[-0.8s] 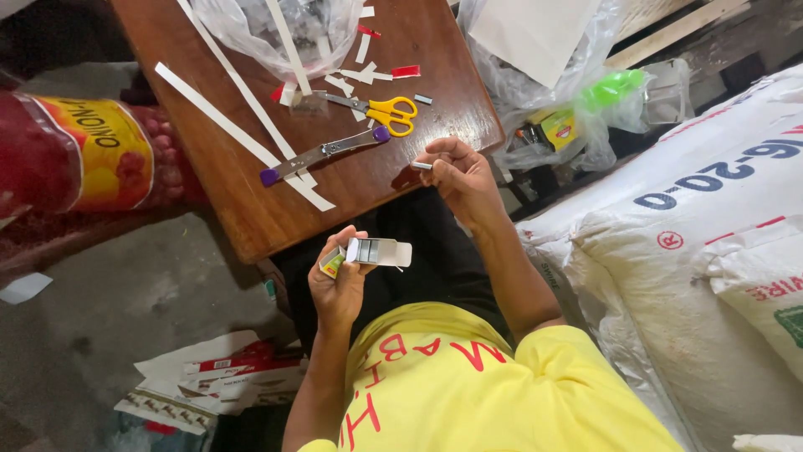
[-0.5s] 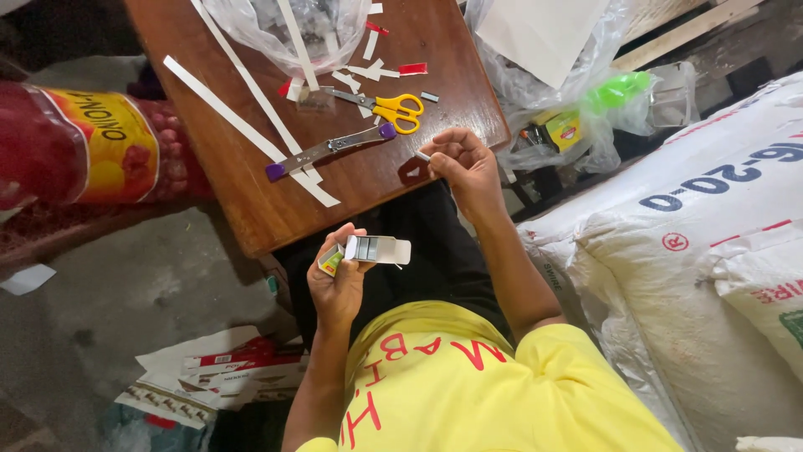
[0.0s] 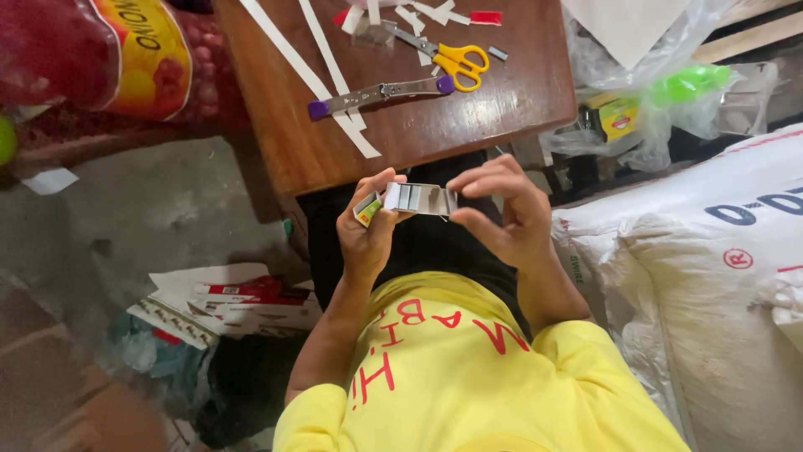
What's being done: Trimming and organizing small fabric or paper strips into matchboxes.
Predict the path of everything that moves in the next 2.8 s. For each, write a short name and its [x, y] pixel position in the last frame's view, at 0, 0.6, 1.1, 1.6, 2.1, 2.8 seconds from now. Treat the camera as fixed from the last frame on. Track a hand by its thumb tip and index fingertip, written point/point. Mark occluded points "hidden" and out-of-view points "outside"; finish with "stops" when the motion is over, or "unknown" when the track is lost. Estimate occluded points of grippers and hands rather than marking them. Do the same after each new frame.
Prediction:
small white box tray holding staples: [418, 198] [423, 210] [428, 211] [433, 212] [441, 209] [493, 175]
yellow-green box sleeve: [366, 208] [378, 220] [377, 216] [382, 216] [394, 214] [398, 195]
short silver strip of staples: [450, 200] [436, 212] [440, 213] [439, 213] hidden hidden
left hand: [394, 207]/[386, 174] [403, 217]/[400, 187] [402, 218]/[401, 183] [406, 219]/[407, 182] [419, 218]/[416, 178] [422, 195]/[423, 162]
right hand: [445, 215]/[465, 193] [441, 220]/[438, 214] [451, 249]/[450, 219] [448, 259]/[445, 212] [448, 229]/[457, 200] [494, 193]/[516, 164]

